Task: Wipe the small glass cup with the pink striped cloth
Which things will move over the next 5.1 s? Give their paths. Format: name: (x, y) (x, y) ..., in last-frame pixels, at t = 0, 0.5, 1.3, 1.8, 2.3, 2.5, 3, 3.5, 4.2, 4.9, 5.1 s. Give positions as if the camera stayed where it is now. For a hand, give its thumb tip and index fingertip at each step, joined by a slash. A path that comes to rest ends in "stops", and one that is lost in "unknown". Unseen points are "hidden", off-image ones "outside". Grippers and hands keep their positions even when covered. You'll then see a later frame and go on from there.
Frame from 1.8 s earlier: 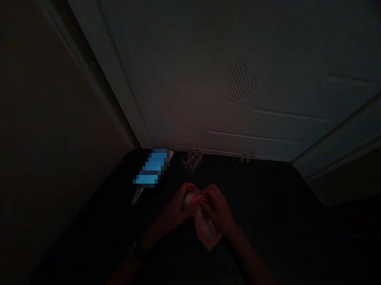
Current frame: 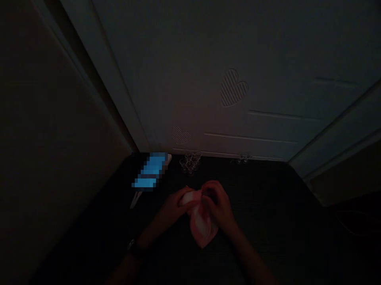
pink striped cloth: (201, 219) (199, 220) (195, 213) (199, 211) (197, 205) (198, 209) (198, 213) (196, 212) (201, 210) (199, 213) (199, 213)
small glass cup: (202, 195) (202, 195) (201, 194) (204, 191) (201, 190) (202, 194) (203, 194) (201, 195) (206, 186) (192, 195) (191, 194)
right hand: (206, 196)/(204, 190) (206, 195)/(204, 195) (204, 196)/(203, 190) (207, 192)/(205, 191) (203, 196)/(203, 191) (203, 197)/(203, 191) (196, 206)/(199, 190) (196, 202)/(200, 200) (203, 192)/(204, 197) (198, 199)/(198, 201) (198, 199)/(197, 201)

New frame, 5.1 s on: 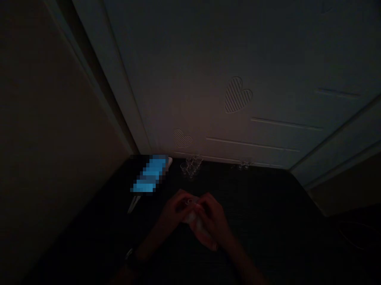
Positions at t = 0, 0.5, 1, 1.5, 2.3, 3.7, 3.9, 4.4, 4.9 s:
small glass cup: (190, 202) (188, 202) (187, 204) (186, 203) (185, 201) (196, 202) (195, 198) (200, 201) hidden
left hand: (194, 207)/(195, 203) (192, 205)/(194, 202) (191, 209)/(193, 203) (191, 207)/(192, 202) (191, 204)/(189, 202) (195, 208)/(194, 203) (196, 206)/(195, 201) (198, 214)/(203, 203) (195, 210)/(200, 205)
right hand: (197, 208)/(196, 210) (199, 205)/(198, 206) (198, 206)/(197, 207) (197, 208)/(194, 209) (196, 216)/(189, 215) (199, 206)/(200, 208) (199, 206)/(201, 198) (203, 203)/(201, 198) (203, 203)/(205, 196)

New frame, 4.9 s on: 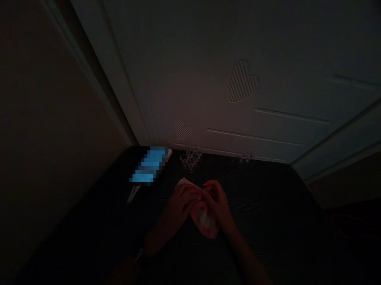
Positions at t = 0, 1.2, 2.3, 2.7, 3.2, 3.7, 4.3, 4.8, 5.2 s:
pink striped cloth: (201, 212) (198, 214) (201, 218) (202, 221) (201, 222) (202, 220) (199, 213) (200, 214) (194, 215)
small glass cup: hidden (201, 190) (201, 192) (203, 196) (203, 198) (206, 200) (208, 196) (208, 199) (206, 200)
left hand: (195, 201)/(200, 196) (190, 200)/(196, 189) (193, 196)/(192, 192) (196, 201)/(197, 196) (193, 203)/(198, 197) (200, 211)/(200, 195) (192, 201)/(197, 196) (196, 204)/(200, 200) (190, 202)/(197, 196)
right hand: (203, 194)/(205, 187) (198, 198)/(202, 184) (201, 198)/(203, 187) (199, 201)/(200, 194) (197, 201)/(200, 199) (199, 199)/(203, 201) (204, 195)/(208, 199) (201, 198)/(205, 200) (201, 199)/(205, 200)

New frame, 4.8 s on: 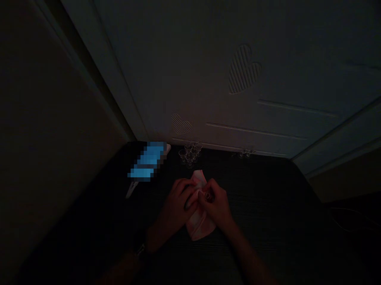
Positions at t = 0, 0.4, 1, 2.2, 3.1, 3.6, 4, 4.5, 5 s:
pink striped cloth: (199, 209) (193, 210) (190, 208) (186, 219) (195, 240) (187, 235) (188, 232) (191, 236) (195, 236)
left hand: (196, 200)/(199, 195) (189, 198)/(197, 192) (187, 193)/(194, 190) (189, 193)/(191, 193) (197, 204)/(199, 202) (195, 197)/(195, 198) (197, 197)/(197, 197) (196, 208)/(195, 202) (195, 207)/(195, 205)

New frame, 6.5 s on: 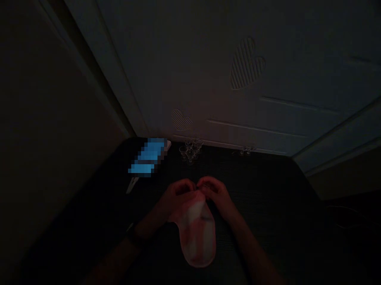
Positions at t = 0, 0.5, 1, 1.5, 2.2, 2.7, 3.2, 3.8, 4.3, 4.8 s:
pink striped cloth: (195, 226) (198, 227) (195, 231) (189, 237) (193, 231) (193, 198) (204, 196) (204, 194) (207, 194) (203, 193)
left hand: (196, 193)/(191, 194) (197, 194)/(196, 195) (196, 197)/(198, 194) (197, 196)/(195, 197) (195, 198)/(199, 189) (187, 183)/(187, 178) (193, 192)/(191, 187) (193, 192)/(193, 189) (194, 194)/(198, 194) (190, 191)/(194, 188)
right hand: (201, 189)/(198, 186) (201, 190)/(199, 188) (202, 191)/(198, 189) (204, 191)/(198, 190) (201, 188)/(197, 180) (194, 197)/(194, 184) (204, 185)/(205, 192) (216, 178)/(209, 176) (216, 176)/(214, 181) (219, 175)/(219, 172)

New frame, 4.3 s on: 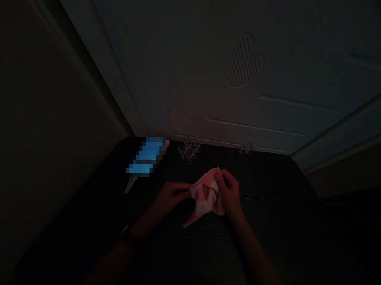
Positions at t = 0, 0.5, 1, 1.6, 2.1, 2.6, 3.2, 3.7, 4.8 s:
pink striped cloth: (206, 194) (203, 193) (200, 194) (197, 192) (199, 204) (199, 204) (193, 205) (199, 208) (195, 211)
small glass cup: hidden hidden hidden hidden hidden hidden (189, 180) (192, 195) (192, 197)
left hand: (193, 194)/(198, 193) (190, 190)/(193, 188) (192, 189)/(194, 186) (188, 186)/(190, 185) (189, 191)/(191, 188) (189, 190)/(193, 187) (183, 184)/(183, 176) (190, 194)/(194, 184) (189, 189)/(188, 183)
right hand: (216, 175)/(213, 180) (218, 174)/(218, 171) (202, 189)/(201, 189) (203, 189)/(200, 188) (214, 181)/(206, 178) (204, 183)/(199, 184) (204, 186)/(203, 187) (207, 186)/(206, 187) (199, 195)/(201, 187)

